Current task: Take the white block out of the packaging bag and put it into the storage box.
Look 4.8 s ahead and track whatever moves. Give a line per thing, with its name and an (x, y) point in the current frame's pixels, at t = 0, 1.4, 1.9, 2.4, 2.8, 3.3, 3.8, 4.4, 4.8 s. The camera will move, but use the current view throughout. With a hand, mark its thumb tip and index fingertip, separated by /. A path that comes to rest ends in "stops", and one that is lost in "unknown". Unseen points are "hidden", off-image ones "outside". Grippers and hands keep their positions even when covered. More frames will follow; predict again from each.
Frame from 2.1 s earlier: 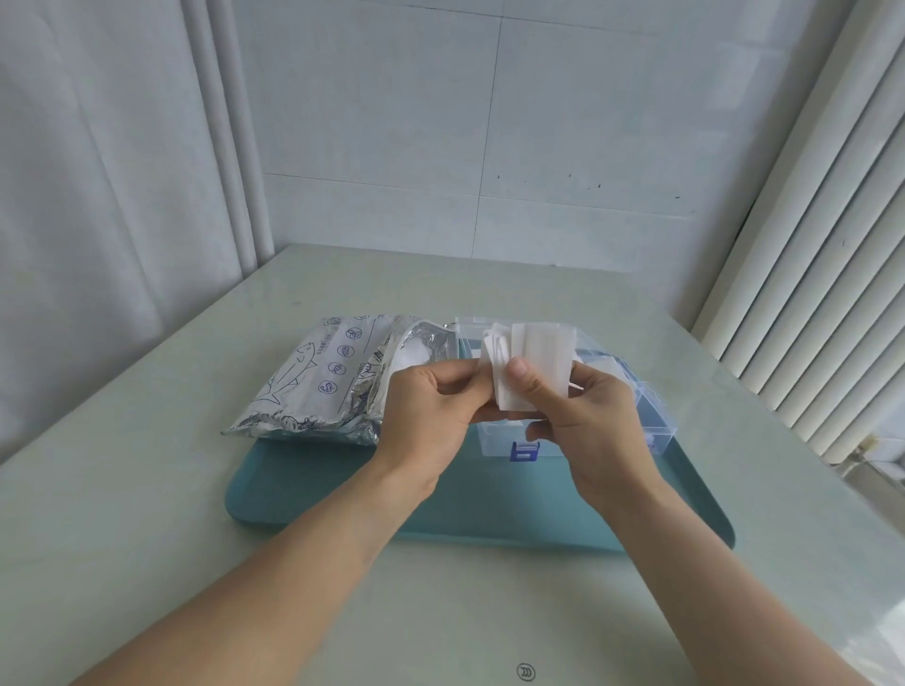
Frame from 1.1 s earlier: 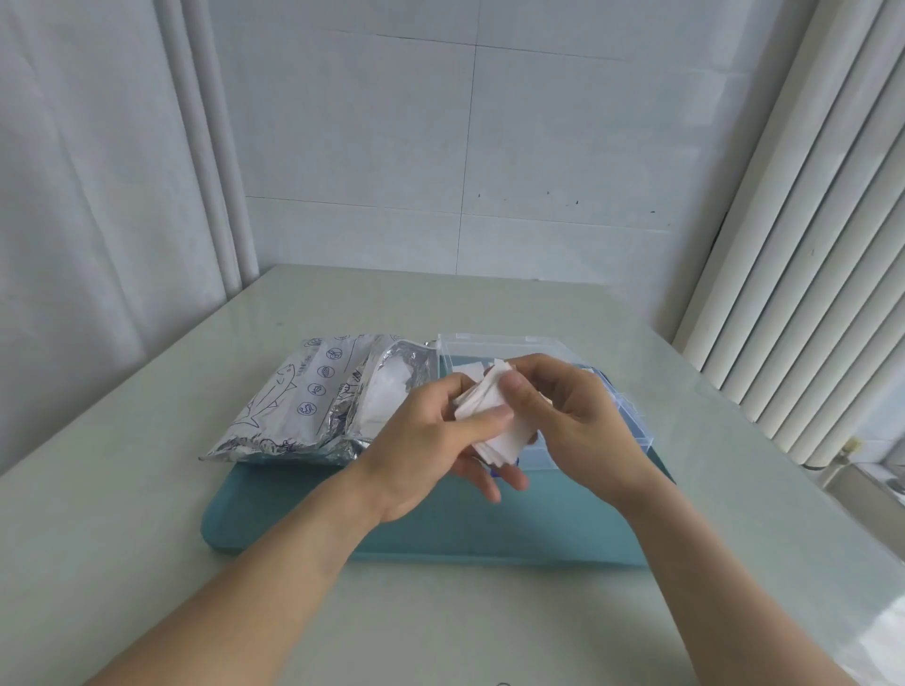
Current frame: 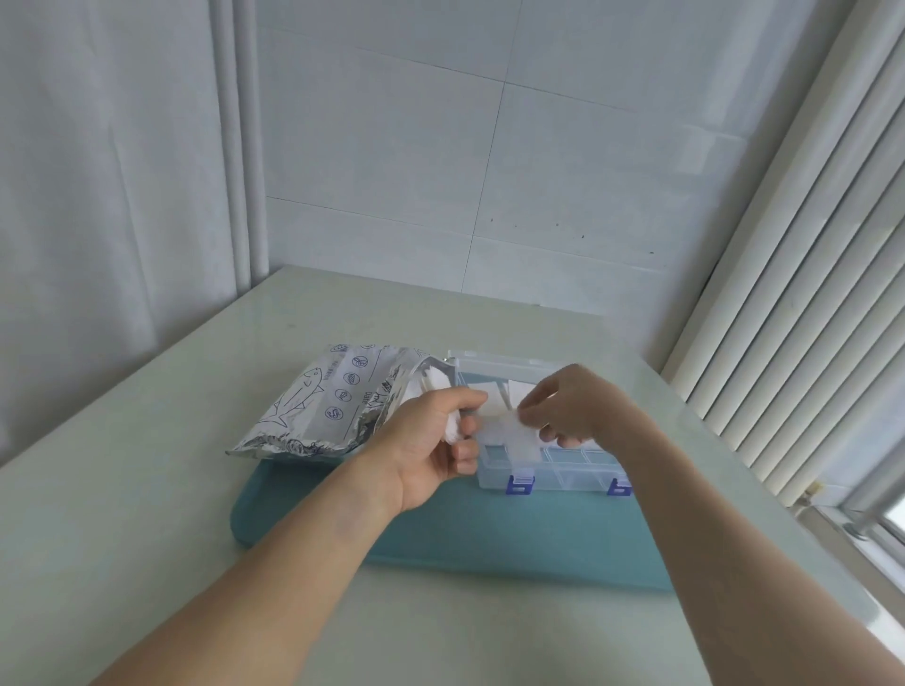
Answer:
stack of white square pads: (444, 403) (499, 428) (593, 367) (595, 413) (604, 419) stops
left hand: (488, 405)/(471, 409) (532, 477)/(517, 463) (517, 422)/(516, 423) (510, 436)/(512, 442) (512, 436)/(514, 445) (506, 433)/(513, 444) (457, 356)/(433, 343) (358, 359)/(343, 389) (361, 358)/(349, 391)
right hand: (524, 424)/(522, 426) (481, 491)/(453, 391) (593, 368)/(588, 371) (592, 403)/(609, 399) (594, 421)/(587, 400) (614, 434)/(595, 409) (526, 367)/(526, 359) (402, 408)/(416, 409) (387, 389)/(406, 399)

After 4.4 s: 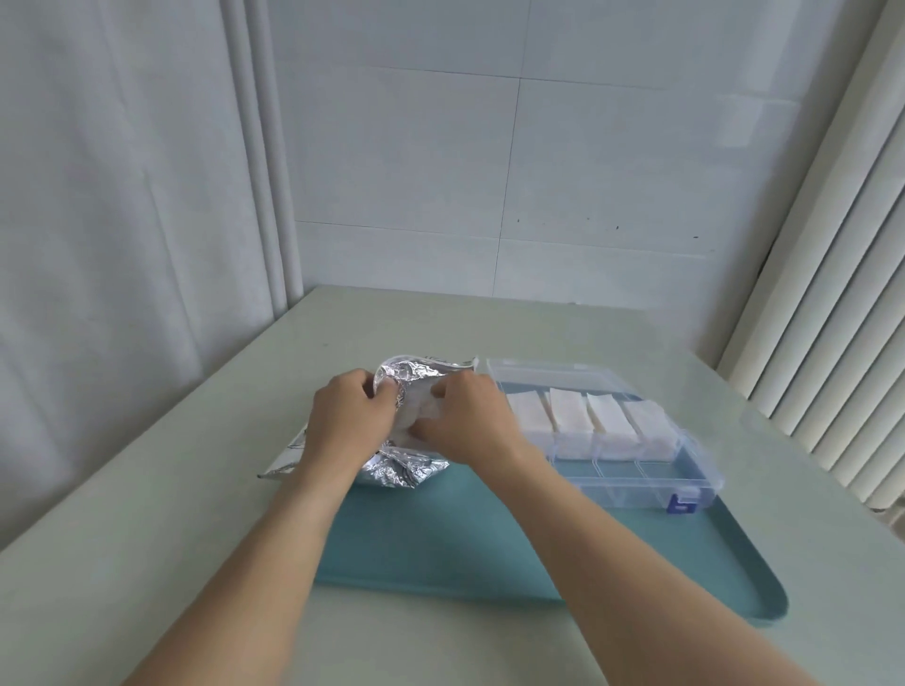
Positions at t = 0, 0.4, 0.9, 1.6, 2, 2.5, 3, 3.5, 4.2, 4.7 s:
printed silver foil packaging bag: (379, 431) (379, 434) (380, 425) (353, 424) (352, 426) (343, 415) (384, 412) stops
stack of white square pads: hidden hidden (415, 403) (441, 401) (452, 442) (486, 402) (552, 417) (580, 418) (590, 465) (595, 422)
left hand: (383, 377)/(369, 409) (386, 376)/(375, 411) (391, 368)/(388, 401) (411, 380)/(413, 373) (434, 384)/(445, 373) (409, 394)/(407, 401) (493, 397)/(495, 387) (517, 470)/(527, 419) (516, 382)/(540, 416) (522, 443)/(533, 420)
right hand: (430, 425)/(443, 426) (414, 407)/(432, 417) (419, 387)/(439, 395) (429, 407)/(441, 399) (437, 399)/(431, 415) (496, 414)/(489, 414) (558, 429)/(550, 425) (596, 428)/(588, 424) (603, 472)/(592, 482) (598, 430)/(589, 433)

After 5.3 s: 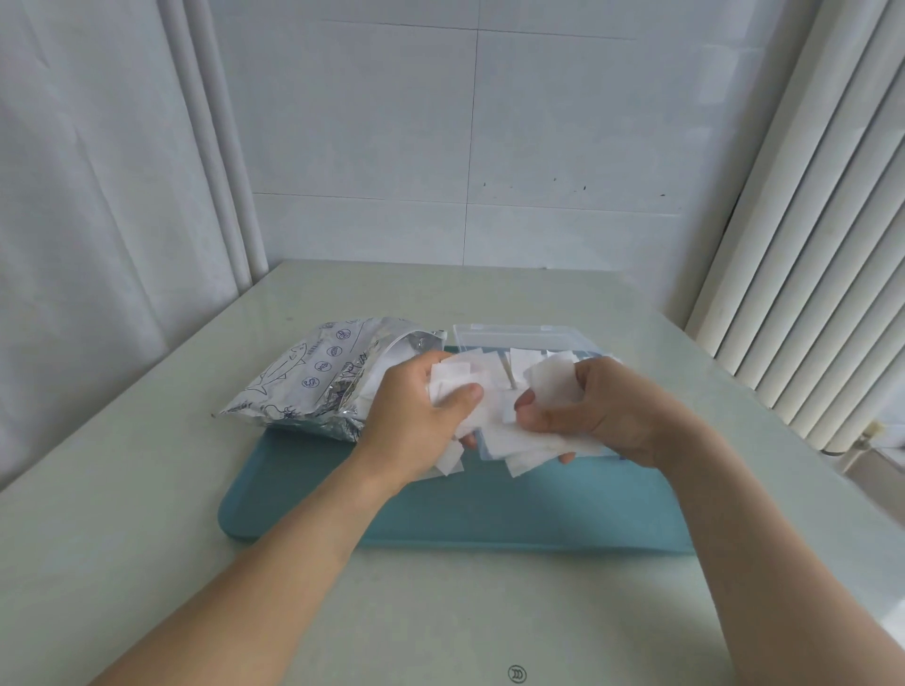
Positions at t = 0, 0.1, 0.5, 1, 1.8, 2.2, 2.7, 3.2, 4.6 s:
stack of white square pads: (516, 409) (519, 388) (508, 394) (515, 376) (520, 377) (506, 395) (501, 397) (499, 400) (478, 382)
left hand: (477, 386)/(471, 376) (457, 374)/(455, 366) (485, 368)/(490, 388) (451, 386)/(457, 373) (466, 398)/(475, 381) (483, 385)/(494, 386) (475, 376)/(489, 380) (483, 393)/(491, 389) (474, 375)/(492, 362)
right hand: (514, 423)/(522, 421) (526, 384)/(534, 385) (493, 376)/(523, 370) (551, 373)/(552, 352) (545, 353)/(558, 339) (502, 383)/(525, 371) (493, 390)/(515, 390) (500, 350)/(538, 371) (499, 348)/(519, 363)

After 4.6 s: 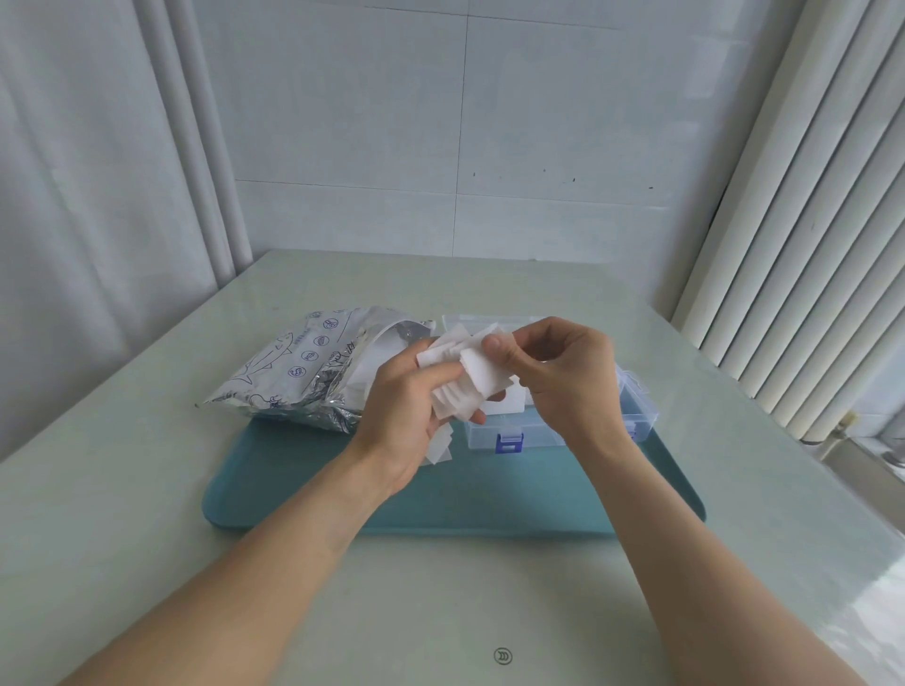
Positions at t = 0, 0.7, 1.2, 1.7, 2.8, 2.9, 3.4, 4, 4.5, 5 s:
stack of white square pads: (465, 371) (472, 371) (473, 357) (482, 410) (491, 400) (487, 391) (477, 387) (447, 400) (441, 404) (420, 400)
left hand: (461, 364)/(479, 351) (480, 392)/(483, 358) (437, 368)/(459, 365) (479, 359)/(473, 410) (505, 413)/(515, 403) (496, 402)/(507, 397) (478, 394)/(497, 387) (499, 371)/(501, 378) (489, 376)/(483, 381) (461, 365)/(462, 383)
right hand: (486, 337)/(505, 352) (490, 351)/(507, 343) (545, 317)/(561, 332) (481, 408)/(491, 386) (485, 352)/(486, 353) (504, 340)/(496, 345) (527, 349)/(532, 358) (477, 355)/(464, 319) (448, 459)/(451, 328) (507, 391)/(531, 388)

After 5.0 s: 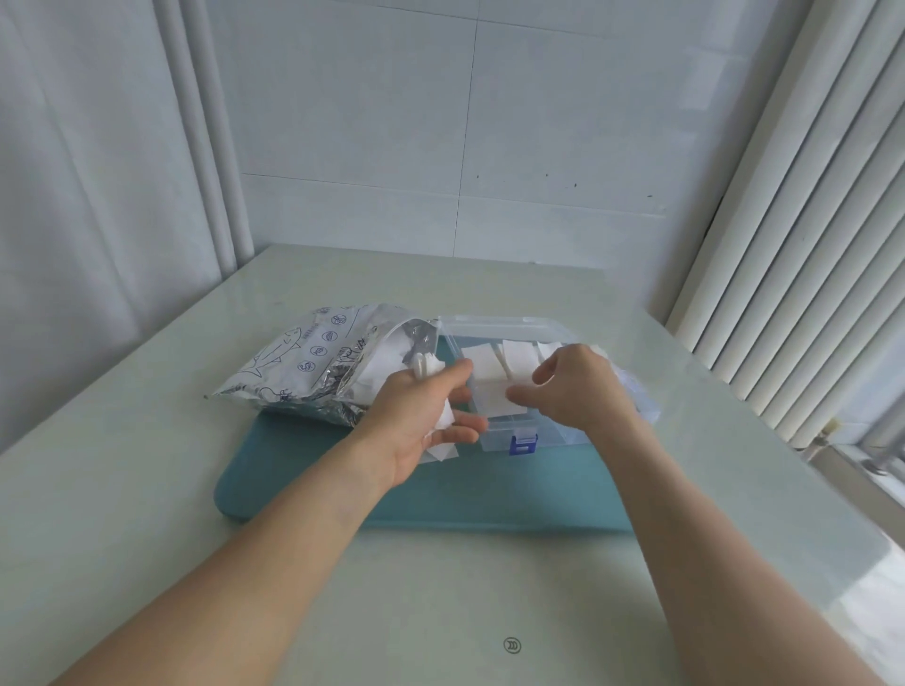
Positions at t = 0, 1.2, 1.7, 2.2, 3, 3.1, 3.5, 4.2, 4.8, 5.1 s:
printed silver foil packaging bag: (332, 361) (332, 361) (332, 361) (332, 361) (332, 361) (332, 361) (332, 361) (320, 357) (307, 361) (329, 359)
stack of white square pads: (433, 396) (451, 401) (520, 367) (504, 403) (489, 414) (486, 413) (488, 428) stops
small bunch of white square pads: (443, 451) (443, 451) (443, 451) (443, 451) (443, 451) (443, 451) (443, 451) (408, 412) (440, 374) (484, 345)
left hand: (471, 363)/(471, 381) (502, 398)/(505, 426) (485, 387)/(479, 387) (471, 395)/(467, 397) (430, 363)/(434, 372) (421, 356)/(426, 361) (375, 313)/(380, 320) (364, 345)/(352, 371) (413, 328)/(405, 326) (464, 367)/(454, 305)
right hand: (512, 390)/(536, 388) (463, 391)/(445, 359) (524, 361)/(515, 351) (502, 389)/(522, 386) (509, 407)/(523, 399) (501, 409)/(499, 395) (422, 407)/(429, 357) (401, 437)/(411, 404) (445, 394)/(473, 401) (476, 377)/(484, 376)

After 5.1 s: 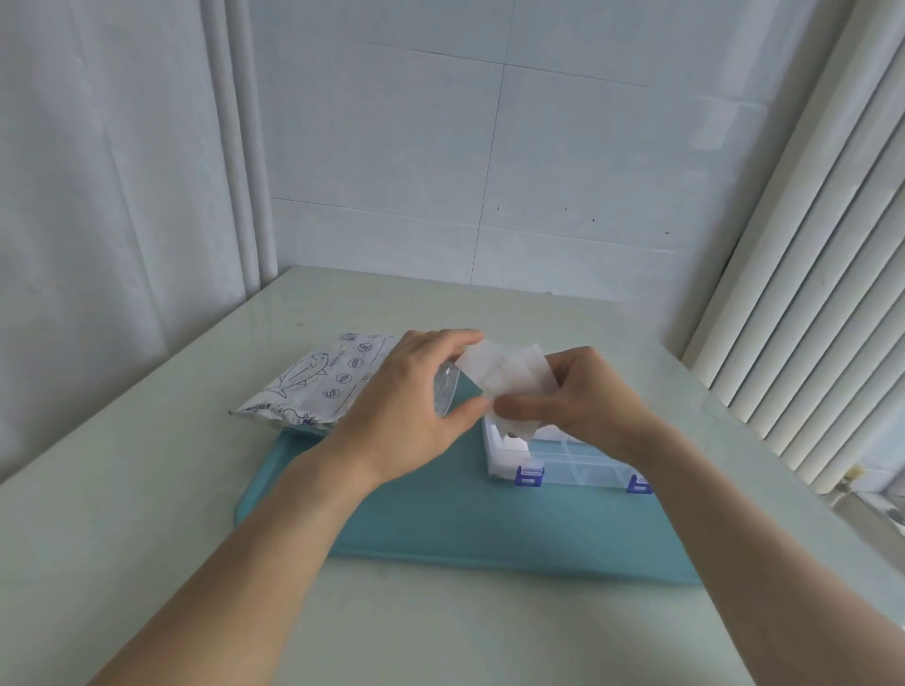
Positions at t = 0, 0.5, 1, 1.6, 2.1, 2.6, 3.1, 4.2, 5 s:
small bunch of white square pads: (509, 379) (536, 379) (544, 373) (505, 406) (523, 386) (510, 393) (518, 408) (519, 411) (517, 426)
left hand: (487, 399)/(479, 337) (502, 425)/(499, 393) (480, 415)/(467, 371) (468, 377)/(465, 390) (474, 398)/(493, 393) (468, 400)/(480, 378) (511, 418)/(514, 408) (519, 437)/(527, 420) (500, 426)/(499, 413)
right hand: (498, 409)/(506, 409) (502, 403)/(486, 395) (525, 393)/(509, 395) (488, 431)/(492, 431) (523, 374)/(519, 378) (503, 381)/(515, 386) (491, 437)/(536, 416) (509, 450)/(497, 401) (527, 405)/(530, 424)

